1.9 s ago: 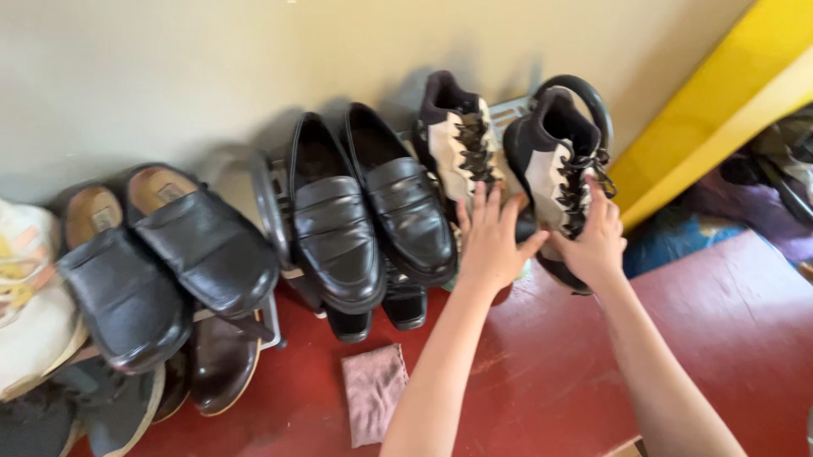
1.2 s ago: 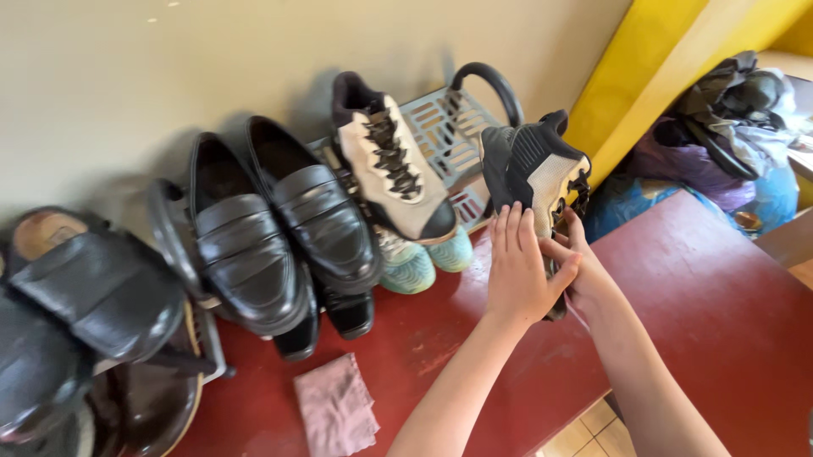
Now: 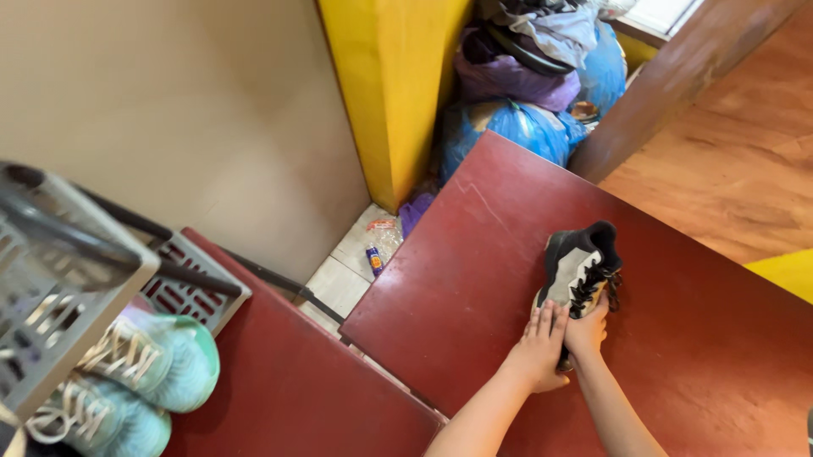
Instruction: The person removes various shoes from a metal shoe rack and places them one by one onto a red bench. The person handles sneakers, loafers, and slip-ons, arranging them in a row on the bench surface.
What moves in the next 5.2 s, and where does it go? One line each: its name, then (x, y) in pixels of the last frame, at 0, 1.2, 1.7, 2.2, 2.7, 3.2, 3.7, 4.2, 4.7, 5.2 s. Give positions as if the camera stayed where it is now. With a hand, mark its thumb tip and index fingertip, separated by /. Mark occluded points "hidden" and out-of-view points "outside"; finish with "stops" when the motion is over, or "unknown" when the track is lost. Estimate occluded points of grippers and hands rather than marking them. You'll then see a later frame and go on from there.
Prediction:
beige and black sneaker: (578, 279) (576, 246) (582, 248) stops
beige and black sneaker: outside outside outside outside outside outside outside outside (302, 264) (489, 204)
left hand: (563, 379)/(562, 309) (541, 322)/(538, 273) (485, 266)/(451, 234) (329, 327)/(246, 304) outside outside outside (201, 426)/(135, 442) (384, 346)/(320, 337) (478, 262)/(448, 242)
right hand: (551, 305)/(607, 291) (560, 305)/(572, 282) (578, 267)/(572, 274) (447, 258)/(430, 265) (212, 351)/(210, 355) (79, 402)/(94, 369) (83, 411)/(100, 359) (248, 379)/(242, 326) (424, 322)/(412, 279) (507, 274)/(508, 259)

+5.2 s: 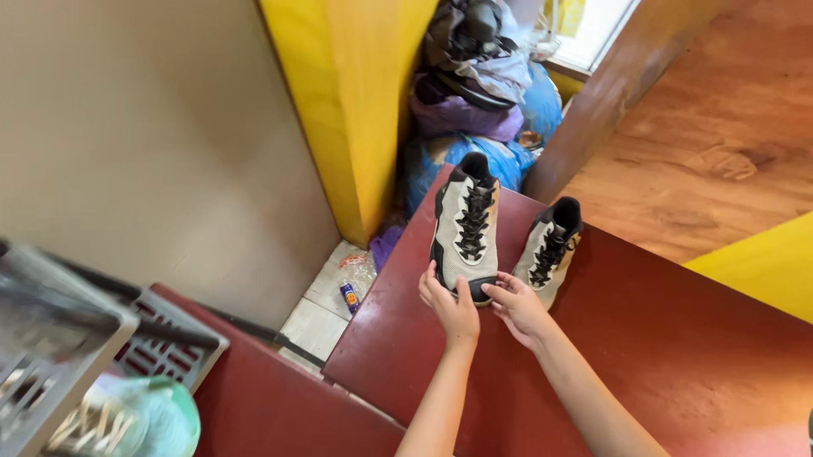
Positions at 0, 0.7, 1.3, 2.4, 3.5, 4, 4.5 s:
beige and black sneaker: (550, 254) (550, 254) (550, 254) (520, 219) (510, 218) stops
beige and black sneaker: (466, 226) (488, 232) (485, 225) (475, 204) (464, 204) stops
left hand: (461, 278)/(433, 263) (462, 268)/(449, 246) (487, 302)/(495, 262) (455, 261)/(451, 231) (278, 349)/(198, 379) outside outside
right hand: (487, 287)/(487, 274) (478, 285)/(482, 278) (544, 279)/(562, 257) (508, 279)/(510, 242) (334, 358)/(311, 317) outside/(116, 449) outside

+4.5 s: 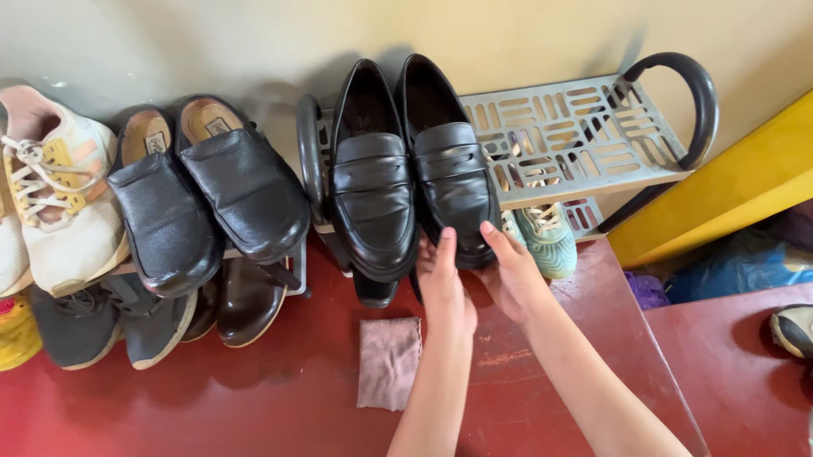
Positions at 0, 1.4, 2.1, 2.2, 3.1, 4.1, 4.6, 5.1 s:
black penny loafer: (447, 163) outside outside outside outside outside stops
left hand: (450, 234)/(432, 218) outside outside outside outside outside (645, 264)/(575, 224) (393, 239)/(317, 221)
right hand: (488, 227)/(469, 221) outside outside outside outside outside (647, 292)/(667, 249) (449, 247)/(459, 199)

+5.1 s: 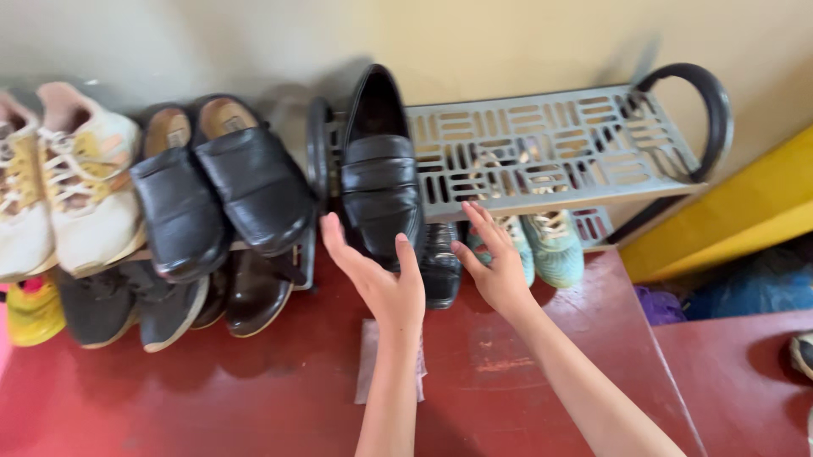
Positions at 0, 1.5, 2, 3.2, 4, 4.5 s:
black penny loafer: (380, 171) (807, 264) outside outside outside outside
left hand: (400, 236)/(330, 215) outside/(721, 254) outside outside outside outside
right hand: (455, 249)/(467, 204) outside outside outside outside outside

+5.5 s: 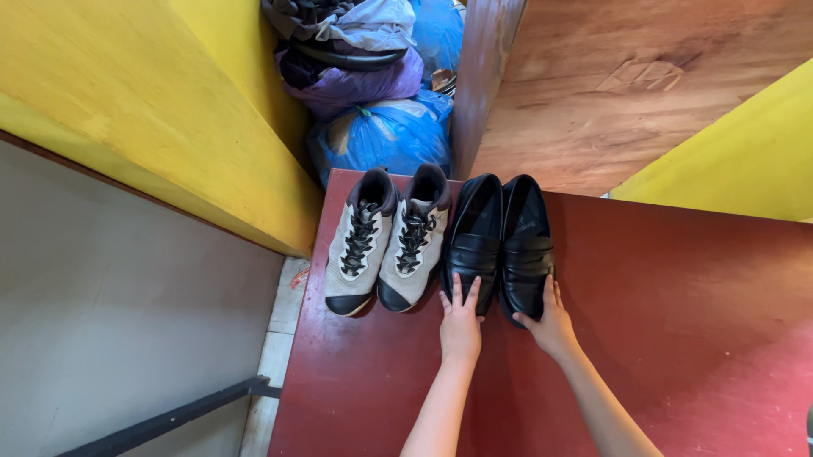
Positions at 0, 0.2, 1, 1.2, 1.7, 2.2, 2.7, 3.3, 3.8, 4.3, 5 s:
black penny loafer: (526, 249) (524, 248) (511, 258) stops
black penny loafer: (473, 242) (471, 243) (457, 255) stops
teal and purple sneaker: outside outside outside outside outside outside outside outside outside outside (606, 343)
left hand: (478, 321)/(477, 275) (477, 319)/(475, 275) (385, 399)/(280, 386) outside outside outside outside outside outside outside (622, 381)/(571, 332)
right hand: (515, 315)/(554, 274) (513, 315)/(552, 272) (443, 336)/(471, 255) (393, 399)/(399, 315) outside outside outside outside outside outside outside/(625, 370)

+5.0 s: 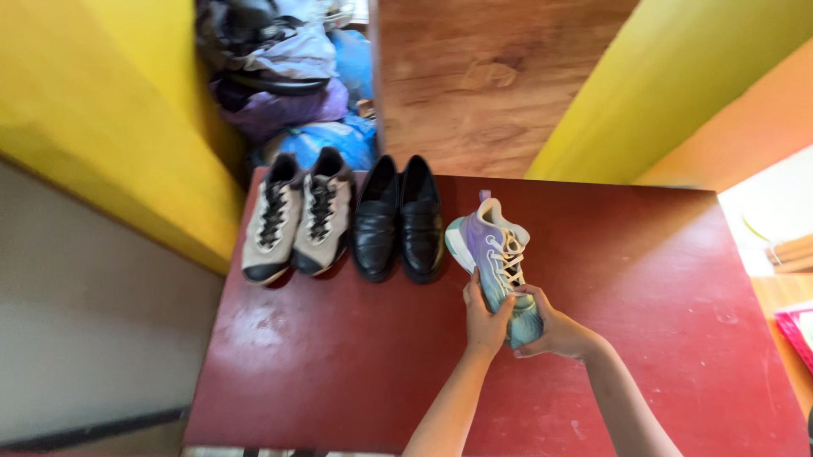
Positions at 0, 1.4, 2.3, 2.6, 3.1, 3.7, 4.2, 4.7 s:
teal and purple sneaker: (498, 267) (517, 219) (511, 268) stops
teal and purple sneaker: outside outside outside outside outside outside outside (235, 437)
left hand: (511, 296)/(476, 266) (490, 273)/(471, 250) (313, 354)/(258, 340) outside outside outside outside (295, 435)/(309, 410)
right hand: (519, 356)/(515, 289) (499, 280)/(532, 239) (354, 344)/(351, 293) (216, 442)/(201, 393) outside outside outside (305, 400)/(294, 369)

